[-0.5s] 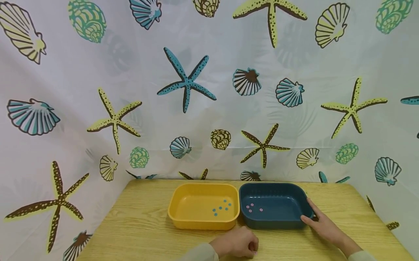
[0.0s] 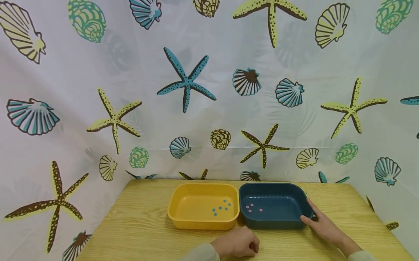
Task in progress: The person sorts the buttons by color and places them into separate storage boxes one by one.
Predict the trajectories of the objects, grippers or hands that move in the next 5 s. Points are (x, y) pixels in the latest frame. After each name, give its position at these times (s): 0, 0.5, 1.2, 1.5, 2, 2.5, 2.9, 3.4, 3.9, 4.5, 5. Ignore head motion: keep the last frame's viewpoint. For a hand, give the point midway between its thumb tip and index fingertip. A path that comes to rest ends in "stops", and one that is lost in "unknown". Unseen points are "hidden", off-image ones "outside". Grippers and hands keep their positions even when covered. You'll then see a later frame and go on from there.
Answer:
small pink button: hidden hidden hidden hidden (251, 230) (255, 214) (257, 207) (258, 204) (259, 202) (259, 199) (255, 207)
left hand: (240, 242) (238, 241) (230, 235) (231, 229) (236, 219) (241, 205) (243, 199) (243, 197) (244, 194) (244, 192) (244, 190)

